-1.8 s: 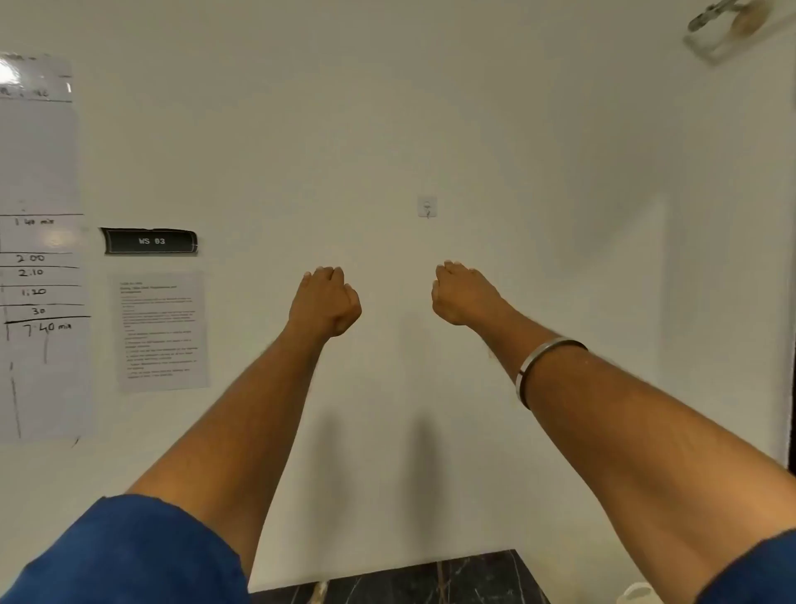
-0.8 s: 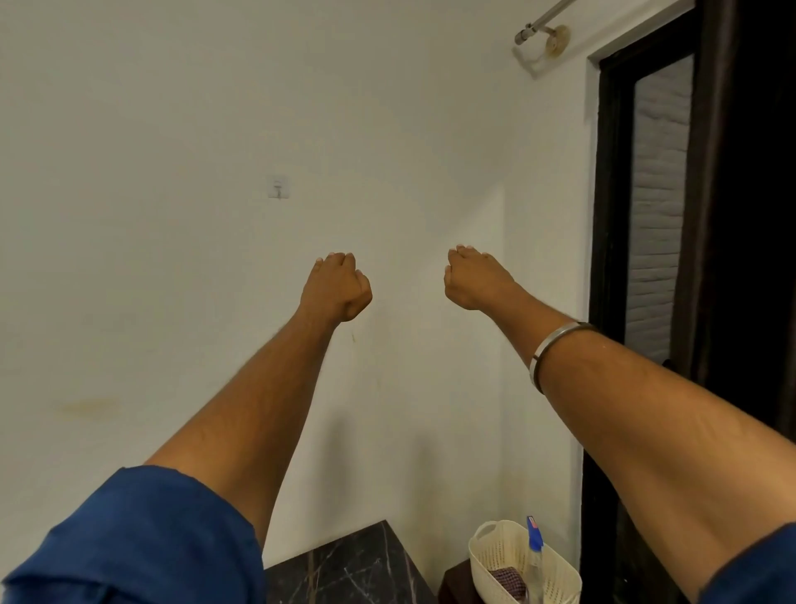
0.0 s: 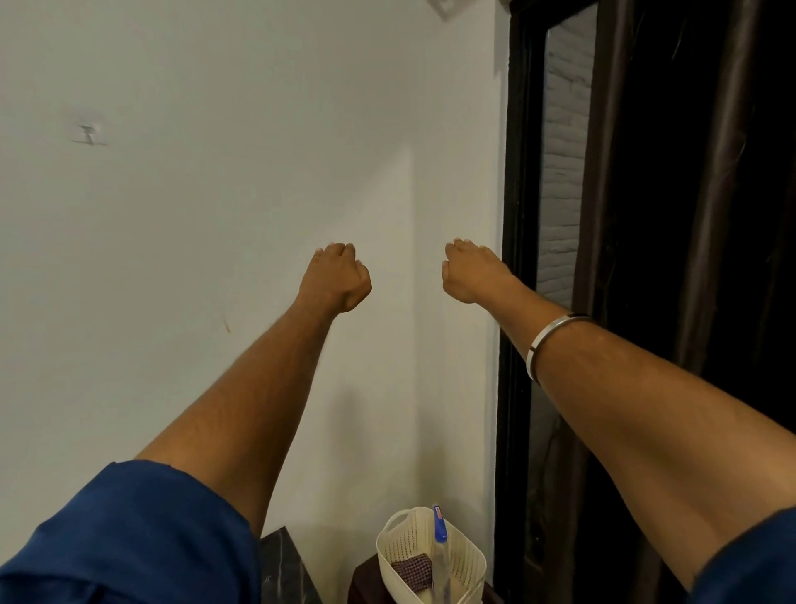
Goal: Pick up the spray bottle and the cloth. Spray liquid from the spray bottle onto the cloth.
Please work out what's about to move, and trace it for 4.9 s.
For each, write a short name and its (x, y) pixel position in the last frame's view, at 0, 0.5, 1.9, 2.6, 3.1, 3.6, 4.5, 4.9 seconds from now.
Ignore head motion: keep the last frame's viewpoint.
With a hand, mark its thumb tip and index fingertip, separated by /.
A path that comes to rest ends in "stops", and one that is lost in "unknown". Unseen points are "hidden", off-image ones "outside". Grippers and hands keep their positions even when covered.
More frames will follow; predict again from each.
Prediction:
clear spray bottle with blue nozzle: (440, 557) (440, 557) (440, 557) (444, 548) hidden hidden (391, 484) (373, 481)
checkered cloth: (413, 573) (413, 573) (413, 573) (409, 563) (408, 546) (407, 527) (349, 451) (327, 443)
left hand: (353, 263)/(345, 255) (384, 305)/(378, 300) (412, 536)/(410, 520) (429, 567)/(419, 546) unknown
right hand: (449, 266)/(453, 244) (451, 306)/(451, 294) (433, 547)/(437, 511) (429, 529)/(435, 529) unknown

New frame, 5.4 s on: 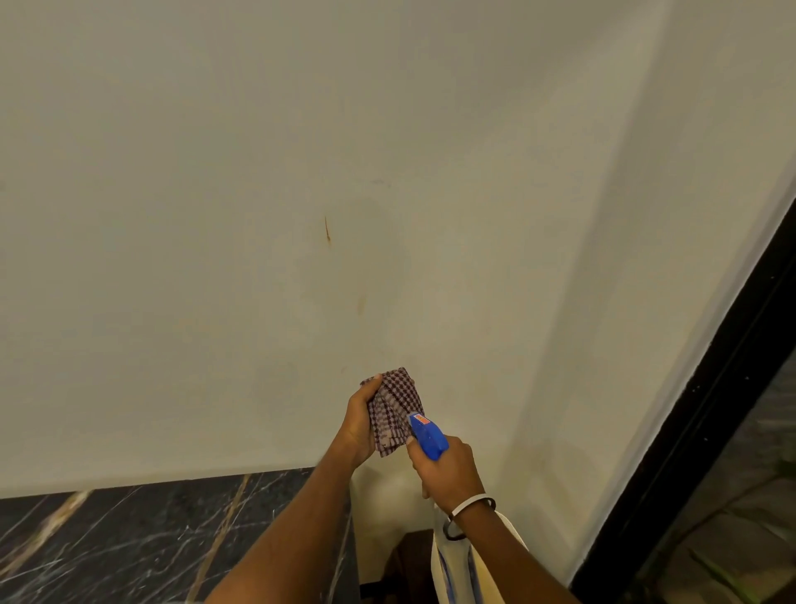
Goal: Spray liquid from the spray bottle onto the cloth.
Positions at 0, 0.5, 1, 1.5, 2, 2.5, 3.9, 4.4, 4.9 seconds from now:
clear spray bottle with blue nozzle: (446, 513) (449, 519) (442, 538) (453, 538) (444, 535) (421, 507) (505, 507) (525, 521) (504, 576)
checkered cloth: (393, 410) (387, 408) (387, 405) (383, 407) (381, 407) (371, 410) (465, 402) (481, 448) (475, 489)
left hand: (380, 382)/(400, 383) (375, 377)/(396, 380) (373, 374)/(395, 380) (369, 375)/(392, 379) (368, 375)/(391, 381) (364, 380)/(386, 385) (454, 375)/(466, 388) (485, 452)/(474, 440) (476, 503)/(470, 489)
right hand: (410, 438)/(417, 448) (418, 442)/(424, 457) (398, 459)/(405, 472) (421, 458)/(427, 474) (404, 457)/(410, 471) (387, 424)/(393, 432) (480, 436)/(486, 439) (513, 481)/(516, 487) (488, 548)/(503, 532)

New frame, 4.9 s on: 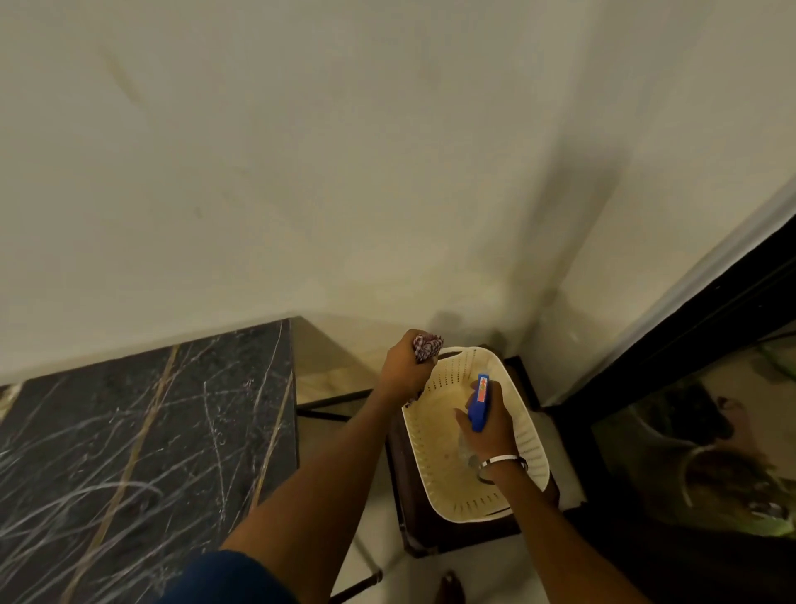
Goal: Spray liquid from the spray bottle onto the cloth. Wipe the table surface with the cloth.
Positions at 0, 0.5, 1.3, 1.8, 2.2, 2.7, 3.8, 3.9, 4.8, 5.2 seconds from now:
checkered cloth: (424, 351) (428, 371) (365, 433) (245, 420) (162, 424) (53, 436) (150, 414) (168, 408) (255, 338) (248, 340)
left hand: (433, 361)/(430, 341) (436, 383)/(433, 361) (378, 440)/(377, 404) (229, 384)/(244, 379) (121, 376)/(172, 384) (68, 412)/(79, 413) (106, 368)/(153, 386) (129, 363)/(163, 381) (181, 393)/(172, 368) (179, 395)/(173, 369)
right hand: (450, 407)/(478, 382) (452, 422)/(488, 398) (407, 439)/(412, 439) (258, 439)/(271, 422) (174, 419)/(174, 416) (60, 451)/(63, 442) (143, 393)/(157, 391) (158, 387)/(172, 384) (242, 346)/(251, 323) (230, 348)/(240, 326)

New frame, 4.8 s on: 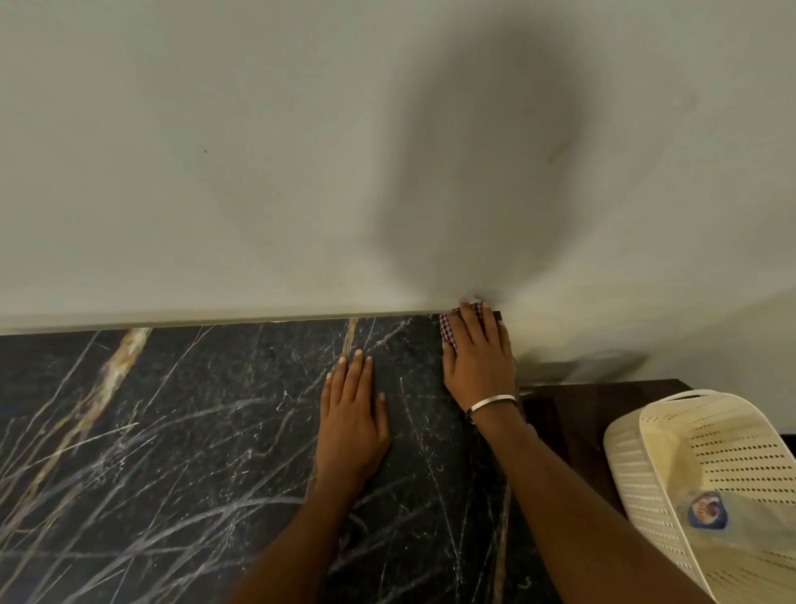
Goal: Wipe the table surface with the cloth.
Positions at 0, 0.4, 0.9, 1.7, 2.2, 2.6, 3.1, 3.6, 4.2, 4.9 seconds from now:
checkered cloth: (468, 334) (460, 336) (450, 344) (491, 372) (482, 383) (452, 395) (452, 411) (454, 434) (467, 457) (505, 481)
right hand: (453, 341)/(458, 313) (438, 342)/(444, 313) (425, 353)/(435, 320) (473, 379)/(487, 346) (463, 391)/(476, 355) (435, 406)/(447, 367) (428, 424)/(440, 382) (433, 451)/(445, 407) (448, 470)/(457, 425) (479, 493)/(491, 446)

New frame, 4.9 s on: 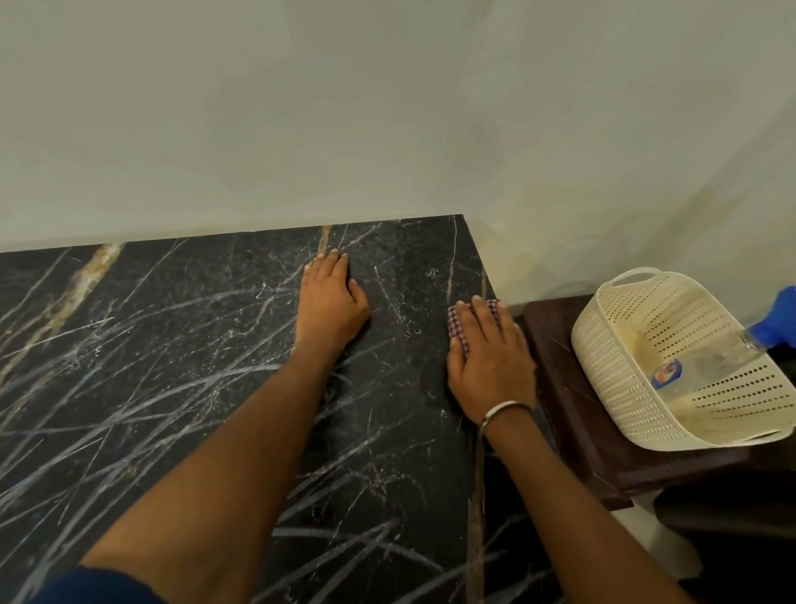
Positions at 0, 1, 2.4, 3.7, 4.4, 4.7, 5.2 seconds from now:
checkered cloth: (478, 330) (477, 395) (521, 474) (534, 572) outside outside outside
left hand: (352, 281)/(341, 255) (333, 337)/(330, 307) (328, 385)/(326, 352) (326, 419)/(320, 380) (319, 465)/(313, 420) (312, 487)/(308, 439) (308, 488)/(305, 440)
right hand: (455, 341)/(463, 306) (456, 410)/(463, 366) (491, 486)/(506, 437) (495, 591)/(510, 528) outside/(522, 583) outside/(569, 582) outside

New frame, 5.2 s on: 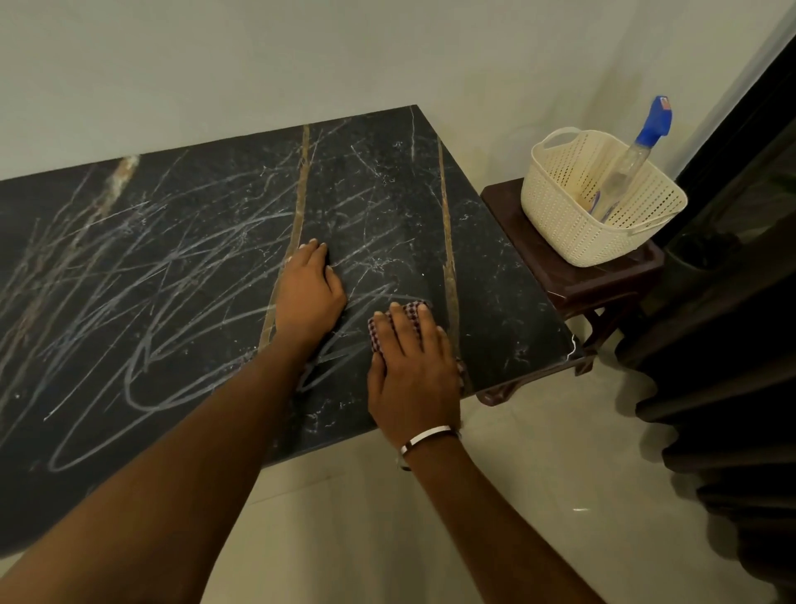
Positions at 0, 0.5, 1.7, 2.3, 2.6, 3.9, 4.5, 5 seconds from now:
checkered cloth: (403, 334) (424, 322) (400, 282) (397, 264) (355, 265) (363, 230) (355, 215) (378, 202)
left hand: (329, 265)/(321, 243) (278, 267)/(271, 244) (256, 263)/(251, 238) (256, 263)/(250, 236) (256, 263)/(250, 235) (258, 264)/(250, 234) (258, 263)/(246, 231) (257, 260)/(245, 228)
right hand: (379, 354)/(389, 314) (392, 337)/(404, 299) (378, 296)/(389, 261) (378, 282)/(385, 249) (336, 282)/(343, 249) (342, 244)/(349, 216) (335, 231)/(342, 204) (358, 210)/(369, 185)

